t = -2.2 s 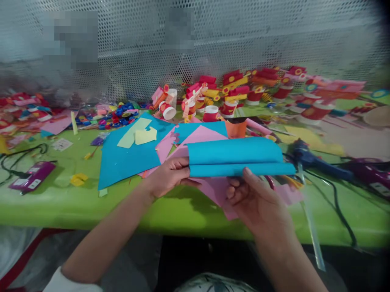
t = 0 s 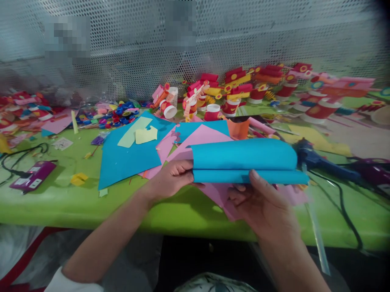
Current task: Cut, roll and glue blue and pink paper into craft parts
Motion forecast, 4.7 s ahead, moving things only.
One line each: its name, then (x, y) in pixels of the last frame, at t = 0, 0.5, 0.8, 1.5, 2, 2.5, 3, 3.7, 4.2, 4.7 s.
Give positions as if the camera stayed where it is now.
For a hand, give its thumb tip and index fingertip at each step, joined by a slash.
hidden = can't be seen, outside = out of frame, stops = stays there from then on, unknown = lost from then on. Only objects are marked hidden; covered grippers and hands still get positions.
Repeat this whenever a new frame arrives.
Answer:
large blue paper sheet: (246, 162) (243, 159) (242, 157) (240, 156) (239, 152) (227, 151) (224, 152) (227, 150) (225, 150) (224, 149)
left hand: (210, 179)/(218, 176) (215, 181)/(218, 178) (209, 181)/(216, 175) (215, 186)/(220, 182) (188, 179)/(202, 158) (208, 176)/(206, 166) (200, 163)/(201, 164) (202, 164)/(196, 176) (202, 157)/(204, 165) (206, 180)/(200, 170)
right hand: (249, 170)/(249, 171) (243, 176)/(248, 178) (242, 173)/(244, 174) (254, 159)/(250, 172) (249, 163)/(247, 178) (235, 165)/(233, 173) (232, 163)/(234, 166) (237, 160)/(238, 165) stops

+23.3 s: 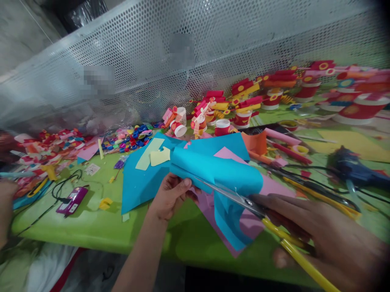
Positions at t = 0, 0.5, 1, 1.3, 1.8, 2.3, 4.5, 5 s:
large blue paper sheet: (221, 178) (219, 176) (216, 176) (215, 175) (216, 179) (220, 179) (232, 183) (232, 183)
scissors with yellow and red handles: (262, 215) (263, 216) (259, 209) (258, 208) (254, 206) (248, 203) (253, 195) (235, 191)
left hand: (191, 180)/(189, 180) (192, 180)/(191, 178) (197, 180)/(195, 178) (197, 180)/(195, 179) (199, 181)/(198, 180) (205, 183)/(207, 180) (181, 169)/(185, 167) (187, 173)/(186, 167)

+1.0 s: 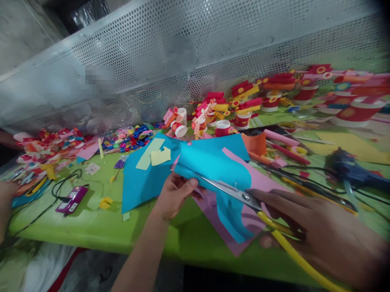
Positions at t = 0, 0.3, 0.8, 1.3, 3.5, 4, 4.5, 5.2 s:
large blue paper sheet: (218, 174) (217, 174) (218, 178) (222, 178) (233, 182) stops
scissors with yellow and red handles: (259, 208) (258, 208) (254, 206) (249, 203) (253, 195) (235, 191) (239, 198) (251, 219)
small folded blue paper strip: hidden hidden hidden hidden (182, 173) (185, 171) (209, 184) (233, 180)
left hand: (199, 179)/(197, 178) (198, 179)/(196, 178) (201, 180)/(199, 179) (206, 183)/(208, 180) (183, 168)/(187, 166) (189, 173)/(187, 166) (213, 186)/(206, 177) (237, 191)/(225, 177)
right hand: (276, 216)/(250, 197) (277, 210)/(248, 195) (267, 206)/(243, 192) (255, 209)/(240, 193) (263, 204)/(250, 189) (247, 198)/(234, 188) unknown

